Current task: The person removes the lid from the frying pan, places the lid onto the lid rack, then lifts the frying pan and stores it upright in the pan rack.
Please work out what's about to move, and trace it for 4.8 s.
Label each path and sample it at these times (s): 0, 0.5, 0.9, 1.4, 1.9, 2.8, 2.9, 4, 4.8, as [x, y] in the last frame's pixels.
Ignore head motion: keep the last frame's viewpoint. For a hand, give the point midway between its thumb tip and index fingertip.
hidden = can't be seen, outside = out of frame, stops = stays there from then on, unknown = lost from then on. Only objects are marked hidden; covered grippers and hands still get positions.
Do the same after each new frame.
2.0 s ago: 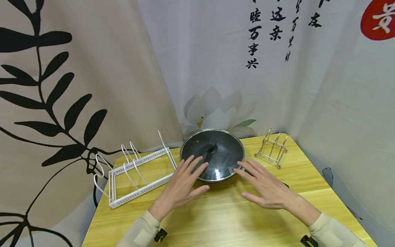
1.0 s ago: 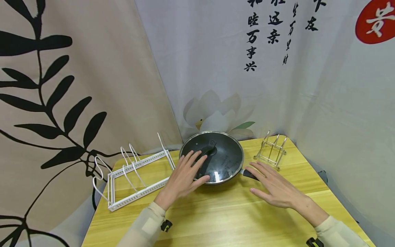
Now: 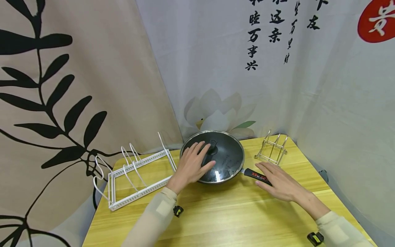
left hand: [208, 152] [210, 148] [212, 146] [213, 145] [213, 145] [208, 149] stops
right hand: [252, 173] [252, 174] [251, 177] [252, 180] stops

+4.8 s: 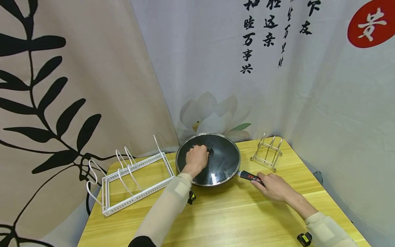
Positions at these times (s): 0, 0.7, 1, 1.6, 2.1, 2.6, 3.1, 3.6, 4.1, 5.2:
glass pan lid with black handle: [208, 158] [208, 158] [208, 156] [208, 153] [209, 151] [213, 149] [217, 149] [218, 148] [219, 145] [218, 141]
left hand: [203, 152] [202, 152] [202, 150] [200, 148] [200, 145] [201, 142] [202, 142] [202, 142] [202, 140] [203, 138]

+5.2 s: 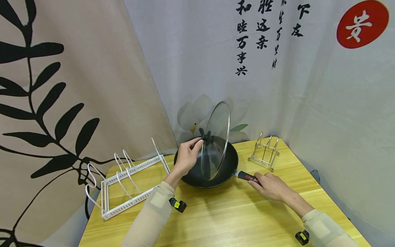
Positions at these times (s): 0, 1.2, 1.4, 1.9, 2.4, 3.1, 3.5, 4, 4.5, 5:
glass pan lid with black handle: [215, 141] [216, 141] [217, 141] [218, 140] [220, 140] stops
left hand: [200, 139] [202, 140] [203, 141] [204, 143] [206, 143] [207, 144] stops

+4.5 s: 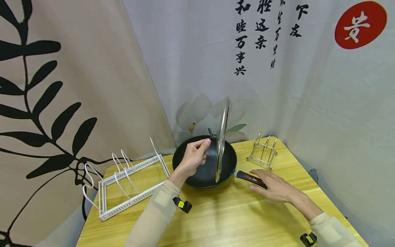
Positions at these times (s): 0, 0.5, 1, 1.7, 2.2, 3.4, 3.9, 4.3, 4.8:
glass pan lid with black handle: [222, 141] [222, 139] [223, 139] [224, 139] [225, 139] [230, 138] [232, 137] [234, 136] [238, 136]
left hand: [207, 144] [208, 142] [208, 143] [209, 142] [209, 143] [213, 144] [215, 144] [216, 143] [222, 142]
right hand: [246, 178] [246, 176] [251, 167] [260, 156] [264, 149] [269, 141] stops

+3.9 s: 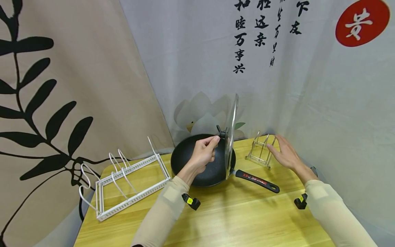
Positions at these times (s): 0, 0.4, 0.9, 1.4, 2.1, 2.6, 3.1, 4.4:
glass pan lid with black handle: [231, 137] [233, 136] [237, 135] [238, 135] [243, 134] [250, 131] [254, 130] [264, 126]
left hand: [214, 143] [215, 143] [221, 141] [223, 141] [227, 139] [234, 132] [238, 132] [245, 130]

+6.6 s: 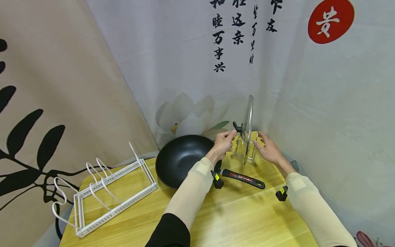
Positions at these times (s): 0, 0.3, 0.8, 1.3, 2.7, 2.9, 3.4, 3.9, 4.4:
left hand: [230, 136] [230, 135] [231, 134] [229, 133] [227, 131] [227, 130] [226, 129] [225, 129] [220, 129]

